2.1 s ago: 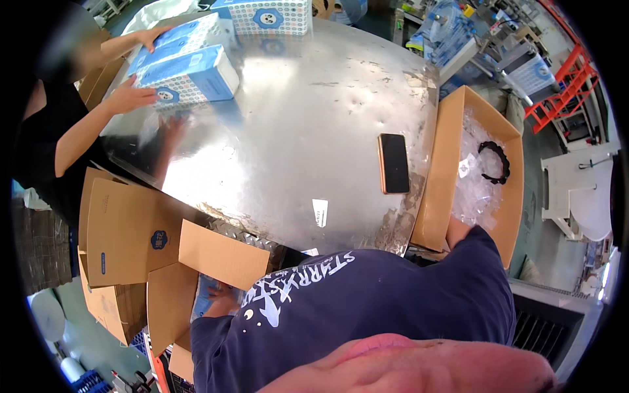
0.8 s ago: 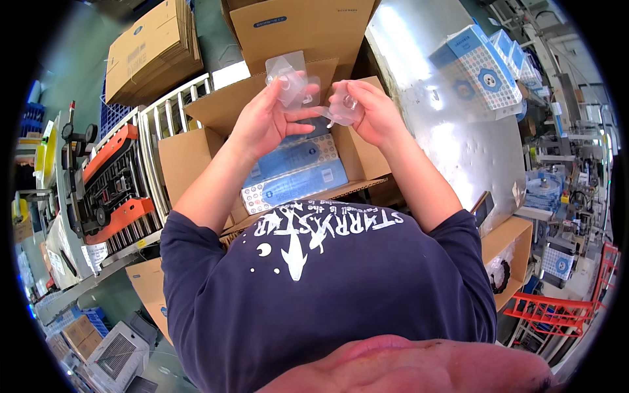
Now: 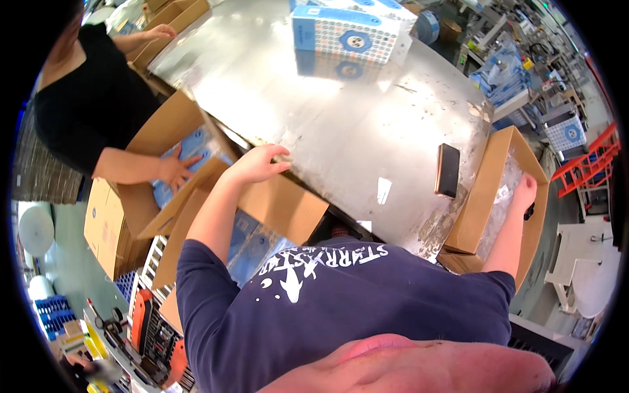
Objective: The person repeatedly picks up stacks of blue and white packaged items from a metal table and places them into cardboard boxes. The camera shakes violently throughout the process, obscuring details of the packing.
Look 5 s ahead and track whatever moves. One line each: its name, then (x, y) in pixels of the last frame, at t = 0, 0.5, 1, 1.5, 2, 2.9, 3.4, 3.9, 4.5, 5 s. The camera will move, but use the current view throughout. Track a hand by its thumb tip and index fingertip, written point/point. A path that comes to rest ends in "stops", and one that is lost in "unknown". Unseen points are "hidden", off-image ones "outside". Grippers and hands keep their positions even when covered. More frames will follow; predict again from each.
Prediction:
brown cardboard box: (241, 241) (241, 241) (241, 241) (241, 241) (241, 241) (241, 241) (241, 241) (241, 241) (231, 270) (218, 274)
three blue and white tissue packs: (349, 28) (349, 28) (322, 45) (326, 35) (322, 39) (359, 150) (264, 179) (224, 259) (229, 271) (229, 271)
left hand: (286, 165)/(285, 153) (300, 131)/(289, 111) (302, 134)/(292, 114) (303, 131)/(291, 112) (299, 129)/(289, 112) (325, 165)/(315, 151) (96, 236)/(73, 187) (230, 296)/(197, 259) (184, 322)/(181, 322) (254, 331)/(242, 304)
right hand: (520, 172)/(523, 171) (417, 53)/(425, 42) (323, 21)/(332, 3) (325, 27)/(333, 15) (335, 25)/(334, 8) (411, 131)/(397, 131) (396, 210)/(354, 166) (257, 223)/(252, 200) (259, 219)/(244, 195) (248, 258)/(223, 247)

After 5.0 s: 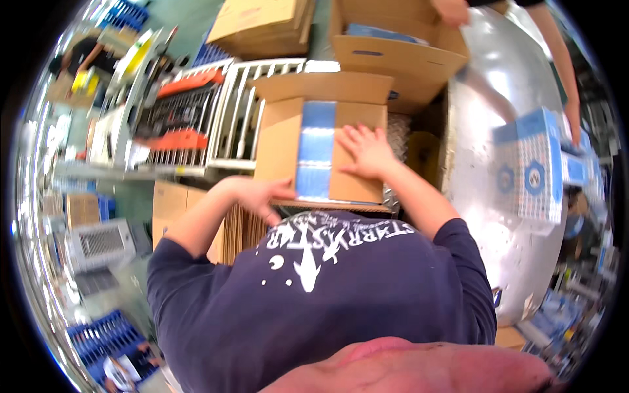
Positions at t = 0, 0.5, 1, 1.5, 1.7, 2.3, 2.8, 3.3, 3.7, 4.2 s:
brown cardboard box: (319, 145) (305, 144) (215, 97) (153, 101) (146, 107) (140, 140) (140, 140) hidden hidden hidden
brown cardboard box: (180, 214) (180, 214) (180, 214) (180, 214) (180, 214) (191, 242) (168, 260) (195, 167) (289, 183) (291, 144)
left hand: (279, 211)/(294, 183) (282, 139)/(273, 120) (238, 82)/(231, 68) (194, 83)/(186, 77) (185, 84)/(175, 82) (234, 219)/(232, 201) (174, 240)/(169, 227) (52, 230)/(49, 215) (166, 103)/(163, 95) (202, 106)/(207, 103)
right hand: (345, 166)/(342, 136) (373, 133)/(388, 121) (291, 99)/(311, 87) (213, 78)/(229, 62) (197, 77)/(209, 61) (316, 195)/(319, 189) (319, 178)/(319, 172) (426, 175)/(440, 109) (374, 208)/(377, 193) (327, 167)/(347, 165)

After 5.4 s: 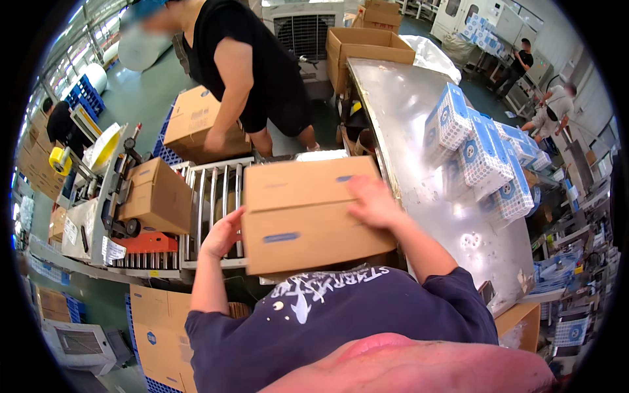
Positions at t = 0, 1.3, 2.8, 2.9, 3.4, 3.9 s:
brown cardboard box: (314, 213) (304, 222) (314, 215) stops
three blue and white tissue packs: (484, 155) (484, 155) (444, 186) (448, 193) (450, 186) (345, 155)
left hand: (231, 219)/(243, 207) (254, 235)/(243, 213) (414, 183)/(408, 182) (418, 184)/(412, 186) (401, 215)/(412, 195) (271, 138)/(287, 131)
right hand: (350, 208)/(353, 181) (375, 222)/(375, 220) (477, 198)/(477, 194) (478, 198)/(471, 198) (459, 242)/(471, 221) (374, 278)/(366, 261)

